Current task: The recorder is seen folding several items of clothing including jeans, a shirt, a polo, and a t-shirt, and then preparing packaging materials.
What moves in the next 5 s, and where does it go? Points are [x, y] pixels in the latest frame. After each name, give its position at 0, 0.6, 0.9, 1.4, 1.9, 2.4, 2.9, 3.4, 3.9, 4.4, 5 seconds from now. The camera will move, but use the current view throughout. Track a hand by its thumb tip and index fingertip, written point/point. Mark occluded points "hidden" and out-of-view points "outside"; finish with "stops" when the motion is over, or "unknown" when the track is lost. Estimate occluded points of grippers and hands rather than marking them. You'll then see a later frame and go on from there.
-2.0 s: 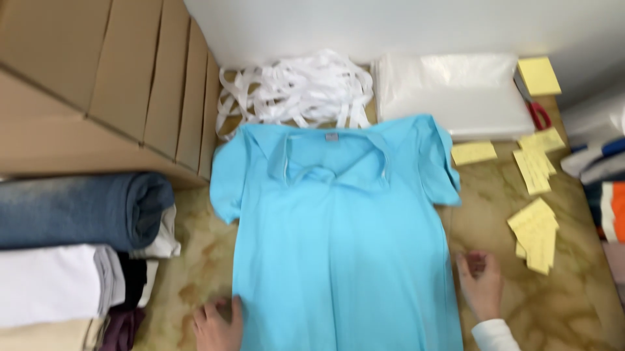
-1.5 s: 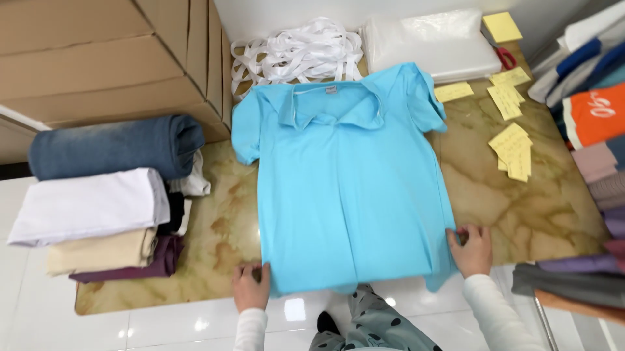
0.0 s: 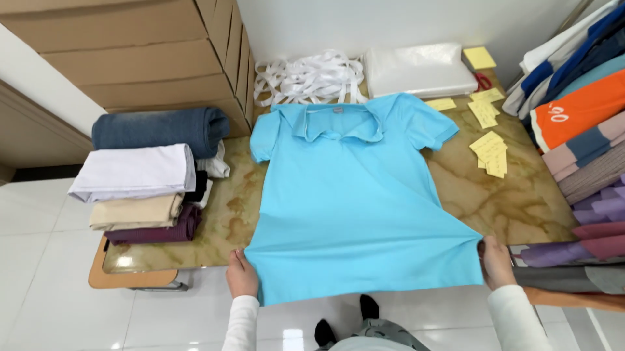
light blue polo shirt: [352, 200] [356, 210] [355, 179] [353, 180] [348, 155] [344, 140] [338, 148] [341, 139] [353, 143] [353, 198] [346, 174]
left hand: [242, 249]/[245, 254] [253, 276]/[254, 282] [267, 249]/[259, 252] [309, 133]/[293, 134] [321, 109]/[324, 118] [249, 148]/[245, 150] [258, 136]/[257, 152] [305, 136]/[291, 131] [297, 135]/[294, 120] [317, 134]/[306, 118] [370, 122]/[385, 136]
right hand: [483, 234]/[474, 238] [472, 252]/[483, 247] [463, 212]/[467, 211] [370, 129]/[382, 122] [358, 99]/[360, 105] [345, 134]/[345, 121] [347, 136]/[345, 127] [347, 137]/[345, 129] [306, 140]/[302, 122] [443, 141]/[470, 141] [396, 104]/[408, 103]

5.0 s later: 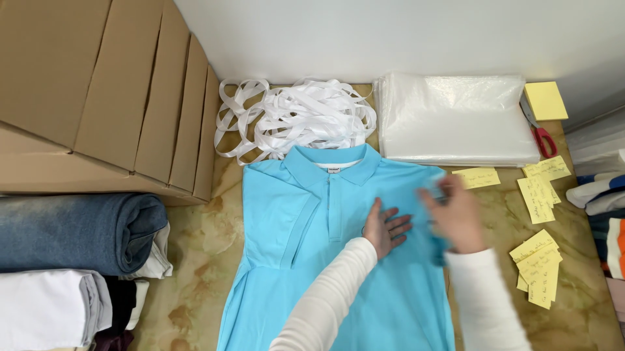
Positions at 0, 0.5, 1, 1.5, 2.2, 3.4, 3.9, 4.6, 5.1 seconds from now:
light blue polo shirt: [337, 258] [329, 254] [336, 253] [332, 282] [333, 287] [333, 334] [328, 349] [330, 339] outside
left hand: [377, 199]/[396, 210] [351, 208]/[344, 218] [249, 173]/[240, 174] [213, 262]/[223, 249] [250, 233]/[238, 228] [246, 295]/[252, 269] [210, 339]/[223, 328] [223, 311]/[224, 299] [221, 342]/[216, 324]
right hand: [420, 196]/[438, 188] [420, 201]/[435, 192] [414, 169]/[422, 169] [451, 246]/[443, 239] [410, 221]/[416, 211] [423, 294]/[414, 261] [437, 330]/[416, 305] [420, 280]/[412, 267] [425, 324]/[417, 295]

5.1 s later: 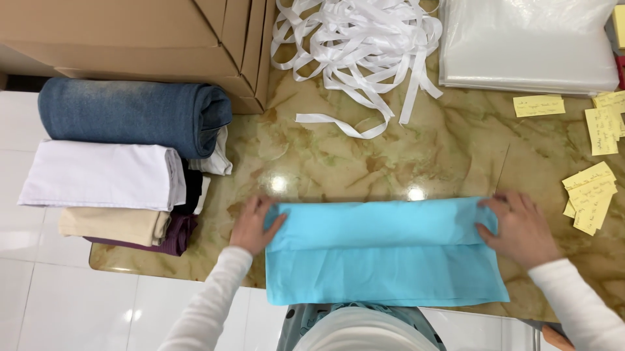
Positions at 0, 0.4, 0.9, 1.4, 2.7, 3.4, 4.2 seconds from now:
light blue polo shirt: [383, 252] [378, 235] [372, 248] [370, 245] [427, 263] [433, 273] [303, 225]
left hand: [284, 220]/[280, 207] [280, 220]/[277, 207] [255, 271]/[263, 262] [278, 244]/[265, 241] [454, 325]/[456, 314] [438, 266]/[454, 244] [266, 207]/[297, 199]
right hand: [479, 232]/[476, 205] [476, 215]/[471, 197] [473, 273]/[467, 250] [364, 247]/[367, 235] [435, 322]/[414, 312] [449, 305]/[464, 315] [326, 217]/[315, 201]

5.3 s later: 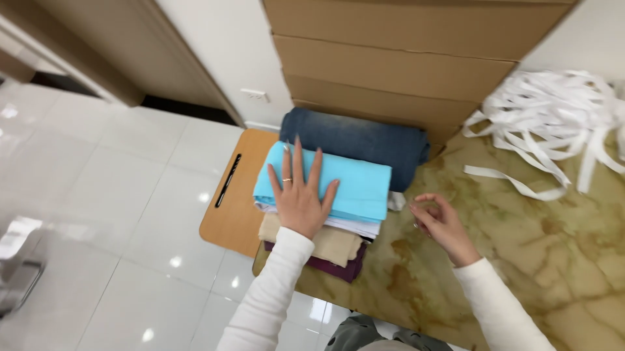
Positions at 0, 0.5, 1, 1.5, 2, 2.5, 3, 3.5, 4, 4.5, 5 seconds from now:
light blue polo shirt: [330, 183] [344, 159] stops
left hand: [330, 176]/[307, 151] [510, 260]/[512, 234] outside unknown
right hand: [414, 207]/[416, 203] outside outside unknown

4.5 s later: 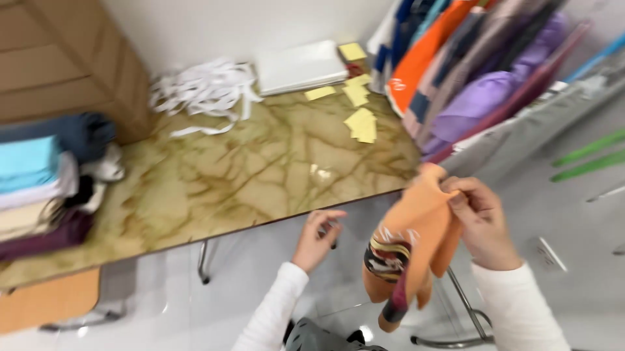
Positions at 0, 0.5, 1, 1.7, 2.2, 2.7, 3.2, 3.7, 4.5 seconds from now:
orange printed t-shirt: [410, 244] [311, 278] [205, 281] [184, 251] [203, 126] [237, 150] [229, 142] [242, 170] [252, 171]
left hand: [341, 232]/[345, 220] [269, 272]/[260, 230] [93, 325]/[97, 317] outside [60, 74]/[47, 74] [166, 121]/[157, 123] [158, 158]/[147, 151] [165, 244]/[156, 251] [144, 168]/[128, 183]
right hand: [453, 195]/[449, 195] [308, 265]/[318, 276] [223, 203]/[224, 205] [323, 212]/[327, 211] [305, 44]/[301, 42] [281, 89]/[285, 89] [310, 107]/[315, 102] [329, 205]/[341, 211] [250, 139]/[252, 136]

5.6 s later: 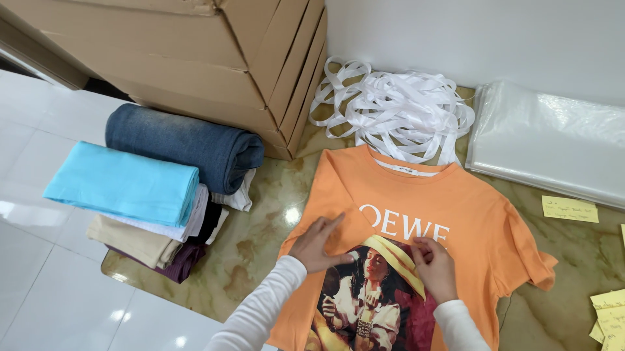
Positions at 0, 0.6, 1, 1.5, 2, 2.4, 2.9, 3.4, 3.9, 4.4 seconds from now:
orange printed t-shirt: [395, 255] [411, 271] [401, 273] [395, 272] [391, 273] [405, 276] [394, 277] [396, 273] [392, 270] [397, 261]
left hand: [346, 254]/[344, 213] [351, 205]/[346, 176] [395, 239]/[396, 211] [414, 262]/[418, 241] [446, 267]/[449, 250] [467, 227]/[484, 251] [437, 262]/[430, 260] [434, 274]/[432, 239] [406, 268]/[413, 249] [332, 172]/[320, 165]
right hand: [414, 247]/[416, 241] [405, 279]/[428, 252] [544, 311]/[560, 271] [608, 317]/[619, 327] [579, 304]/[618, 309] [518, 311]/[552, 286] [479, 329]/[478, 301] [489, 299]/[488, 278] [474, 225]/[492, 202] [497, 210]/[501, 204]

